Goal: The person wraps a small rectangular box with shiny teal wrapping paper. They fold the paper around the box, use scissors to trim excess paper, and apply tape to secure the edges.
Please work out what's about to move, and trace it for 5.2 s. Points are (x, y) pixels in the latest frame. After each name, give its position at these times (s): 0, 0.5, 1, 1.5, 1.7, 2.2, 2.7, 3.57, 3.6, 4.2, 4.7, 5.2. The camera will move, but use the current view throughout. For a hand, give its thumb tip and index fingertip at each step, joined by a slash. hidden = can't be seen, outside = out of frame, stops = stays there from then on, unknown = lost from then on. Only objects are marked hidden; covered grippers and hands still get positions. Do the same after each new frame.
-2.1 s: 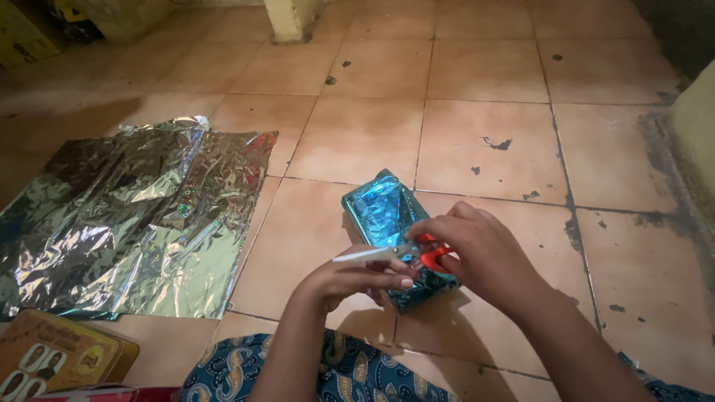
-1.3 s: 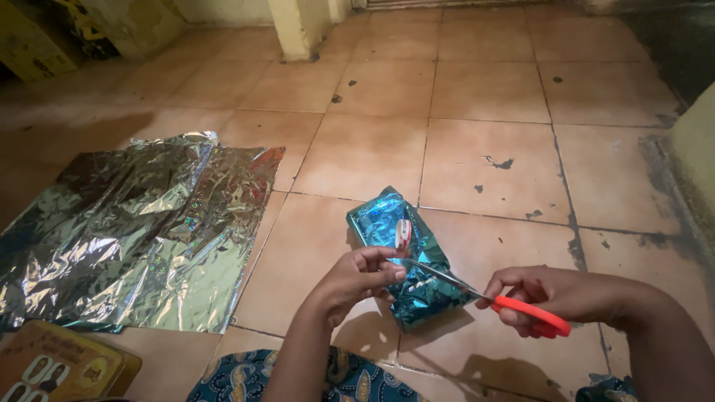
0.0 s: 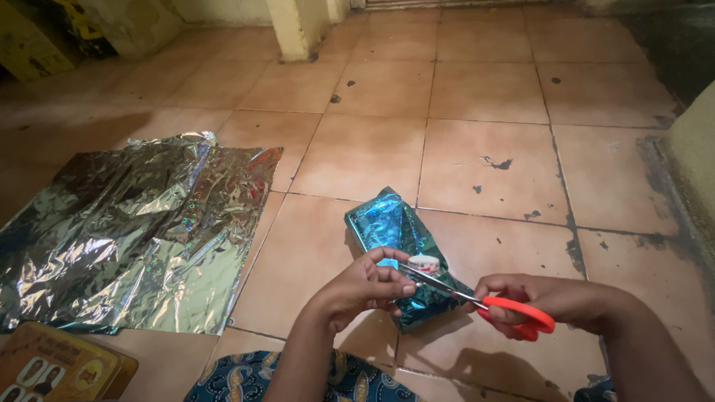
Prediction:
orange-handled scissors: (478, 301) (484, 305) (478, 289) (467, 234) (463, 232) (459, 237) (475, 240) (479, 247) (479, 249) (482, 254) (485, 260) (478, 263)
small roll of clear tape: (423, 264) (408, 270) (417, 299) (434, 241) (432, 236) (422, 236) (420, 230) (424, 237) (424, 237) (425, 226) (426, 230) (433, 237)
left hand: (408, 289)/(407, 261) (400, 292)/(394, 263) (403, 289)/(390, 274) (419, 242)/(417, 235) (418, 237)/(424, 229) (410, 238)/(416, 218) (412, 235)/(420, 225) (414, 247)/(420, 223) (414, 247)/(420, 223) (417, 246)/(420, 211) (420, 252)/(422, 213) (424, 256)/(426, 219)
right hand: (489, 323)/(470, 315) (498, 311)/(477, 319) (484, 283)/(482, 305) (462, 253)/(450, 262) (467, 254)/(454, 266) (473, 257)/(462, 268) (484, 256)/(472, 268) (490, 263)/(479, 279) (491, 264)/(481, 281) (495, 268)/(487, 292) (502, 273)/(492, 297) (496, 280)/(483, 300)

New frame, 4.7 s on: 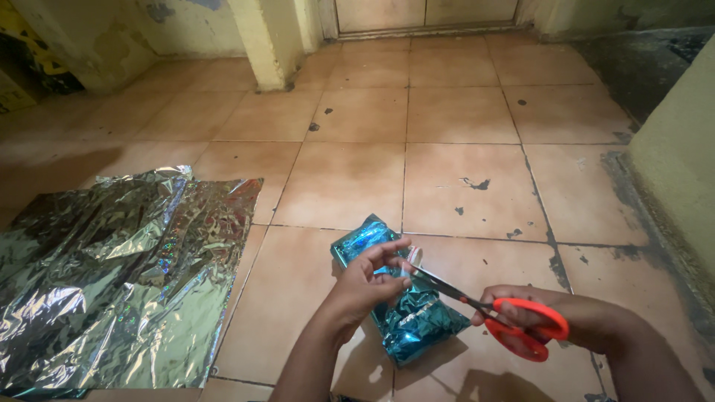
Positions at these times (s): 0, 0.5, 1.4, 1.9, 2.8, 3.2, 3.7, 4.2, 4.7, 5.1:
orange-handled scissors: (483, 307) (476, 312) (478, 303) (502, 298) (498, 316) stops
small roll of clear tape: (413, 259) (421, 266) (412, 267) (403, 259) (405, 260) (348, 228) (353, 230) (362, 234) (396, 243) (337, 222)
left hand: (409, 283)/(408, 242) (413, 288)/(412, 247) (413, 295)/(417, 253) (404, 293)/(406, 243) (420, 313)/(416, 242) (392, 282)/(366, 215) (410, 320)/(392, 234) (413, 326)/(400, 243) (423, 275)/(380, 225) (365, 250)/(339, 215)
right hand: (492, 300)/(484, 324) (486, 307)/(475, 328) (485, 311)/(481, 318) (504, 315)/(514, 303) (426, 300)/(423, 306) (436, 298)/(435, 298) (421, 321)/(422, 309) (418, 317)/(433, 277) (441, 263)/(440, 250) (417, 290)/(453, 251)

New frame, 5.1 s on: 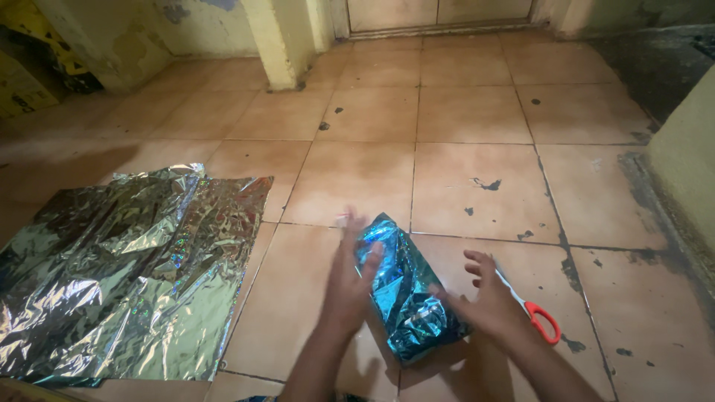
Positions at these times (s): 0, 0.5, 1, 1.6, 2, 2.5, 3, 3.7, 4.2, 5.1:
box wrapped in shiny teal paper: (407, 290) (389, 294) (388, 299) (402, 289) (406, 283) (436, 269) (442, 280) (455, 286) (455, 245) (466, 257)
small roll of clear tape: (349, 220) (316, 236) (309, 240) (328, 257) (346, 257) (351, 217) (369, 236) (378, 210) (391, 154) (407, 148)
left hand: (376, 248)/(350, 213) (324, 239)/(300, 218) (310, 242)/(293, 228) (335, 256)/(313, 243) (339, 254)/(326, 240) (345, 247)/(335, 206) (376, 273)/(348, 219) (411, 281)/(359, 202) (454, 240)/(395, 146) (444, 237)/(427, 142)
right hand: (427, 289)/(463, 251) (444, 337)/(439, 255) (409, 346)/(398, 267) (441, 312)/(442, 278) (440, 299)/(459, 290) (519, 237)/(498, 235) (524, 208)/(488, 209) (513, 232)/(512, 202) (469, 249)/(498, 180) (453, 242)/(480, 177)

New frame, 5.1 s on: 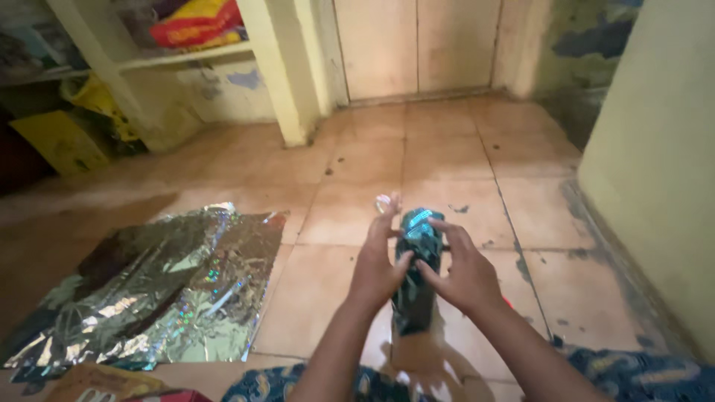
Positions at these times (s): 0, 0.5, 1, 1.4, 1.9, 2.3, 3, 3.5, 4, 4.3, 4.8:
box wrapped in shiny teal paper: (418, 266) (422, 305) (419, 312) (422, 320) (423, 323) (419, 322) (425, 314) (424, 309) stops
orange-handled scissors: (507, 303) (507, 303) (507, 303) (507, 303) (507, 303) (507, 303) (507, 303) (507, 303) (507, 303) (496, 343) (503, 353)
small roll of clear tape: (384, 203) (389, 241) (393, 241) (392, 247) (394, 250) (403, 243) (405, 243) (384, 251) (382, 260) (381, 260) (411, 271)
left hand: (411, 259)/(394, 199) (415, 298)/(403, 240) (408, 301)/(408, 241) (411, 303)/(412, 245) (412, 308)/(414, 249) (413, 306)/(428, 250) (412, 308)/(429, 253) (418, 316)/(396, 254) (412, 321)/(397, 260) (414, 318)/(397, 258) (427, 309)/(411, 258)
right hand: (419, 265)/(434, 222) (422, 302)/(438, 264) (418, 303)/(426, 278) (422, 305)/(431, 280) (426, 313)/(433, 282) (424, 314)/(434, 281) (429, 315)/(434, 287) (428, 315)/(437, 284) (484, 301)/(499, 280) (494, 368)/(513, 345) (489, 360)/(519, 350)

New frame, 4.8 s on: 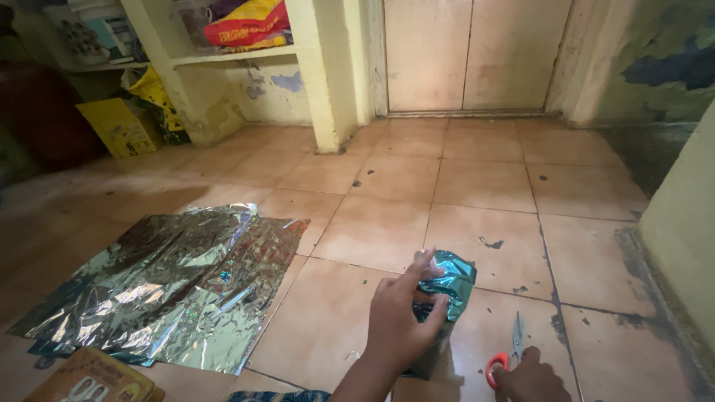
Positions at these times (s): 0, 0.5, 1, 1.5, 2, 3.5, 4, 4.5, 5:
box wrapped in shiny teal paper: (442, 301) (443, 311) (440, 309) (445, 308) (444, 309) (444, 306) (444, 307) (441, 308) (453, 312)
small roll of clear tape: (430, 264) (454, 273) (456, 267) (464, 261) (505, 265) (473, 267) (479, 265) (477, 264) (516, 252)
left hand: (444, 305)/(432, 250) (457, 318)/(453, 263) (454, 304)/(449, 263) (453, 306)/(448, 279) (448, 300)/(442, 279) (458, 307)/(453, 311) (457, 309)/(452, 310) (454, 314)/(454, 307) (441, 314)/(462, 256)
right hand: (497, 361)/(529, 355) (461, 279)/(471, 257) (456, 287)/(474, 256) (461, 275)/(482, 253) (499, 273)/(521, 258) (468, 281)/(492, 268) (492, 272)/(502, 263) (462, 291)/(496, 258) (492, 275)/(546, 250)

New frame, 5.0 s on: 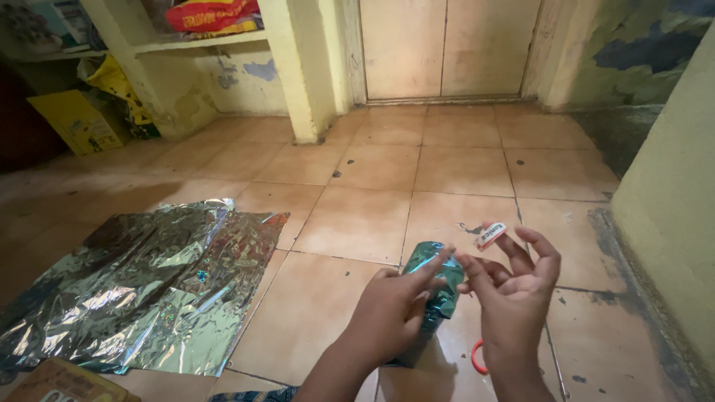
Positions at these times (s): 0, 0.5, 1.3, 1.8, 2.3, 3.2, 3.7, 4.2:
box wrapped in shiny teal paper: (430, 297) (412, 298) (409, 296) (416, 294) stops
small roll of clear tape: (490, 234) (431, 268) (431, 278) (428, 285) (425, 286) (412, 285) (407, 280) (422, 261)
left hand: (419, 299)/(438, 240) (393, 274)/(375, 227) (385, 306)/(399, 282) (408, 317)/(409, 285) (406, 306)/(408, 281) (410, 307)/(408, 285) (410, 307)/(407, 296) (413, 307)/(408, 299)
right hand: (468, 258)/(520, 230) (419, 299)/(452, 244) (418, 303)/(446, 256) (420, 309)/(443, 268) (418, 309)/(439, 272) (410, 311)/(436, 268) (419, 299)/(445, 258) (425, 282)/(445, 245)

